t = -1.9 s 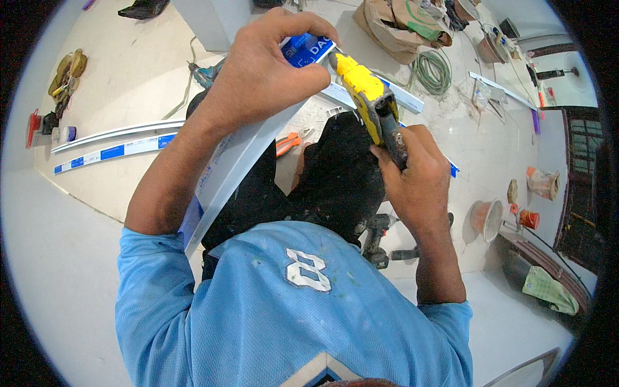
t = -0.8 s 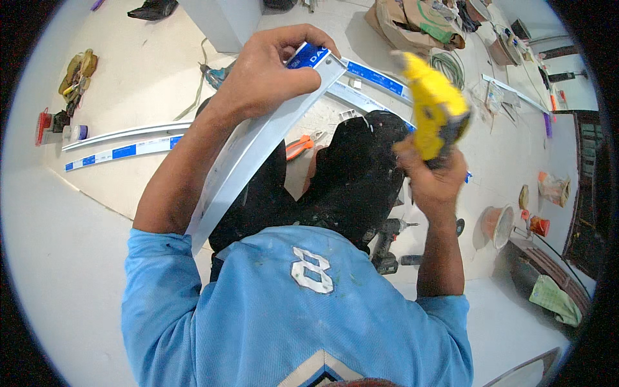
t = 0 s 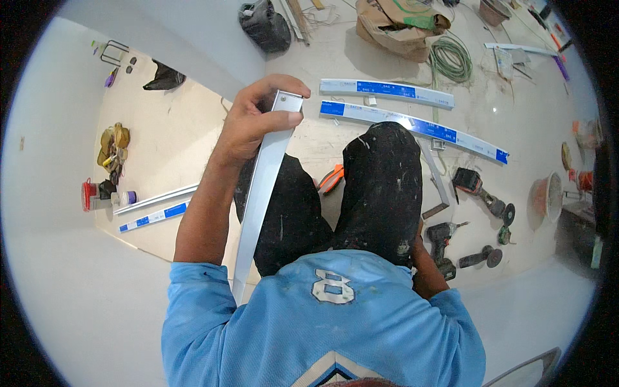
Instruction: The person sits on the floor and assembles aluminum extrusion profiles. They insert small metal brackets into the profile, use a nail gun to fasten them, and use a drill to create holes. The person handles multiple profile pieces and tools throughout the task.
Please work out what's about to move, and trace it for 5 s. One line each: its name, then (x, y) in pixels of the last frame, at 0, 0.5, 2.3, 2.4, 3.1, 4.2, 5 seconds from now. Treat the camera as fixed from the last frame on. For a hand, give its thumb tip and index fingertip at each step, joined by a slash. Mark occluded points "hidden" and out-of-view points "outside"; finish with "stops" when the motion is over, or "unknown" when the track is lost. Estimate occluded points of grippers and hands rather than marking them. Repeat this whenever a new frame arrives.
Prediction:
aluminum profile with blue-white film and end bracket: (263, 179) (265, 186) (305, 189) (306, 190) (316, 195) (320, 192) (284, 193)
yellow hand rivet gun: (416, 181) (388, 206) (403, 154) (404, 155) (441, 169) (458, 175) (406, 212)
left hand: (295, 120)/(303, 93) (291, 130)/(295, 99) (355, 166)/(370, 136) (356, 167)/(368, 138) (366, 191)/(372, 153) (362, 188)/(377, 153) (330, 144)/(370, 121)
right hand: (398, 211)/(404, 204) (387, 218)/(392, 214) (415, 177)/(421, 147) (415, 178)/(422, 147) (448, 188)/(437, 175) (465, 174)/(447, 179) (401, 223)/(411, 222)

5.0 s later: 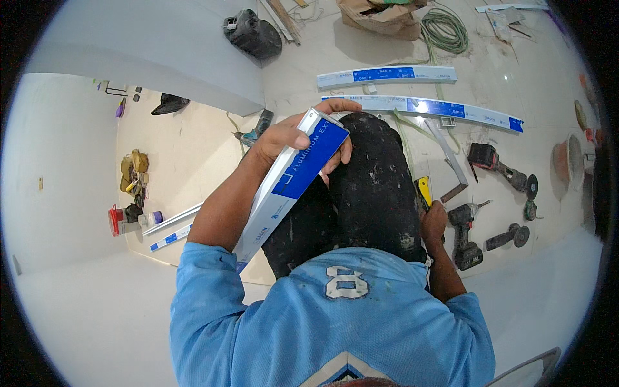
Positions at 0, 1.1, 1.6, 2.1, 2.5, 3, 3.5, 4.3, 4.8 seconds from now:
aluminum profile with blue-white film and end bracket: (276, 196) (261, 191) (252, 157) (251, 166) (248, 185) (269, 182) (276, 179) (293, 177) (312, 181)
aluminum profile with blue-white film: (387, 74) (387, 74) (377, 72) (325, 54) (262, 82) (282, 114) (316, 122) (354, 129) (393, 148)
left hand: (307, 143)/(357, 110) (265, 130)/(312, 111) (258, 132)/(292, 117) (276, 105)/(289, 100) (281, 123)/(294, 101) (304, 114)/(314, 87) (322, 104)/(320, 74) (352, 121)/(350, 93) (374, 127)/(371, 102)
right hand: (422, 209)/(432, 206) (422, 181)/(427, 172) (389, 80)/(386, 72) (382, 95)/(380, 65) (403, 100)/(378, 91) (392, 108)/(378, 102) (398, 128)/(388, 109) (409, 151)/(404, 129) (428, 172)/(426, 160)

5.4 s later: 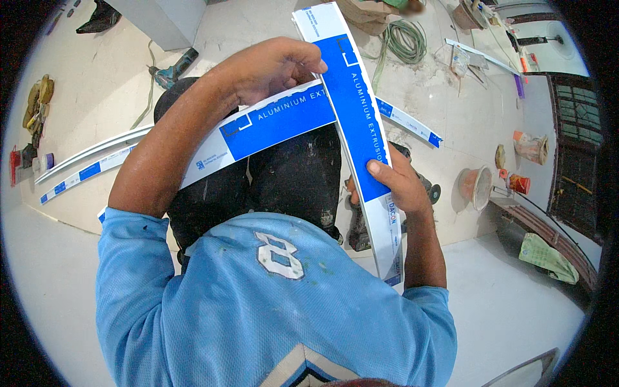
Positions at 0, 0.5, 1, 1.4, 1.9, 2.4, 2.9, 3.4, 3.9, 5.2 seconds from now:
aluminum profile with blue-white film and end bracket: (237, 140) (235, 139) (234, 147) (228, 147) (223, 152) (235, 143) (224, 166) (218, 176) stops
aluminum profile with blue-white film: (360, 131) (361, 130) (379, 115) (361, 109) (350, 87) (357, 83) (362, 87) stops
left hand: (322, 73)/(326, 73) (322, 57)/(328, 65) (314, 93)/(316, 68) (328, 65)/(321, 72) (310, 111)/(300, 107) (315, 98)/(307, 94) (305, 133)/(305, 100) (304, 133)/(305, 102) (306, 136)/(304, 104) (314, 135)/(309, 103)
right hand: (367, 162)/(360, 146) (365, 163)/(359, 145) (379, 112)/(377, 109) (349, 91)/(367, 85) (342, 96)/(360, 81) (344, 84)/(353, 80) (338, 127)/(337, 110) (334, 143)/(331, 118) (332, 128)/(335, 117) (338, 126)/(341, 114)

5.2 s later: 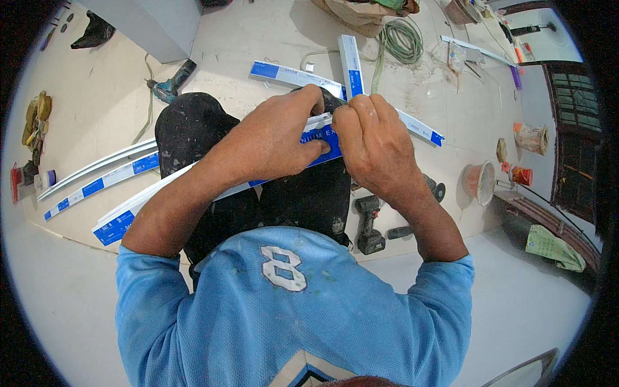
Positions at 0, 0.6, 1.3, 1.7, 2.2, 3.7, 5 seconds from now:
aluminum profile with blue-white film and end bracket: (230, 191) (196, 168) (227, 182) (226, 184) (227, 185) (229, 192) (207, 187)
steel try square with brown handle: hidden hidden hidden hidden hidden (367, 158) (316, 143)
left hand: (320, 145)/(314, 113) (321, 136)/(331, 120) (312, 130)/(315, 123) (307, 134)/(309, 125) (307, 138)/(306, 128) (302, 156)/(311, 146) (301, 166)/(314, 149)
right hand: (344, 135)/(346, 122) (352, 142)/(355, 137) (334, 158)/(339, 150) (333, 118)/(338, 117) (341, 104)/(337, 111) (367, 174)/(374, 170) (331, 171)/(351, 181)

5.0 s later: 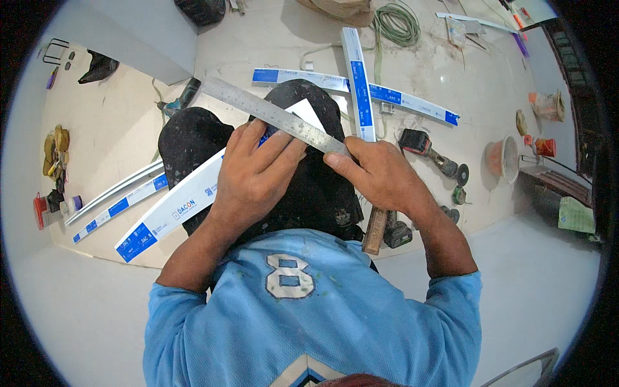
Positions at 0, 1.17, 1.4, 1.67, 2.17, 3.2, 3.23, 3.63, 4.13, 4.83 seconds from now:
aluminum profile with blue-white film and end bracket: (205, 187) (205, 183) (206, 184) (205, 182) (205, 181) (208, 186) (207, 186) (193, 183) (212, 179) (225, 181)
steel try square with brown handle: (309, 134) (333, 77) (292, 118) (293, 103) (317, 67) (359, 76) (361, 75) (405, 87) (393, 156) (385, 166)
left hand: (296, 157)/(303, 138) (293, 156)/(306, 136) (297, 157)/(306, 141) (297, 154)/(305, 138) (296, 155)/(305, 137) (293, 160)/(318, 115) (293, 161)/(320, 117) (310, 141)/(321, 118) (321, 97)/(306, 100) (317, 129)/(313, 121)
right hand: (326, 158)/(354, 168) (353, 120)/(367, 135) (320, 149)/(349, 154) (322, 139)/(350, 145) (337, 110)/(358, 124) (331, 108)/(338, 121) (334, 110)/(341, 122) (371, 132)/(373, 140) (376, 177)/(385, 181) (347, 167)/(359, 164)

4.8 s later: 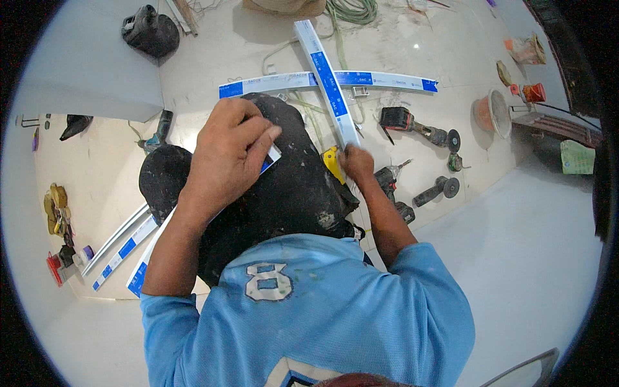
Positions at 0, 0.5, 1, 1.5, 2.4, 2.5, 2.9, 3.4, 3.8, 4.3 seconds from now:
aluminum profile with blue-white film and end bracket: (198, 213) (181, 217) (180, 220) (176, 224) (178, 225) (179, 223) (178, 223) (178, 221) (176, 219) (169, 216)
aluminum profile with blue-white film: (329, 85) (312, 72) (282, 100) (254, 114) (262, 110) (262, 110) (260, 103) (265, 103) (266, 104) (326, 78)
left hand: (275, 140)/(269, 133) (271, 168)/(250, 118) (273, 166)/(252, 112) (269, 172)/(261, 126) (270, 169)/(260, 123) (269, 170)/(261, 123) (267, 170)/(264, 126) (265, 169)/(262, 125) (265, 167)/(259, 125) (242, 168)/(225, 122)
right hand: (334, 160)/(346, 154) (346, 130)/(365, 120) (351, 179)/(330, 132) (323, 167)/(300, 139) (326, 171)/(297, 144) (324, 171)/(296, 147) (322, 174)/(293, 151) (318, 175)/(293, 150) (316, 173)/(290, 150) (333, 124)/(342, 99)

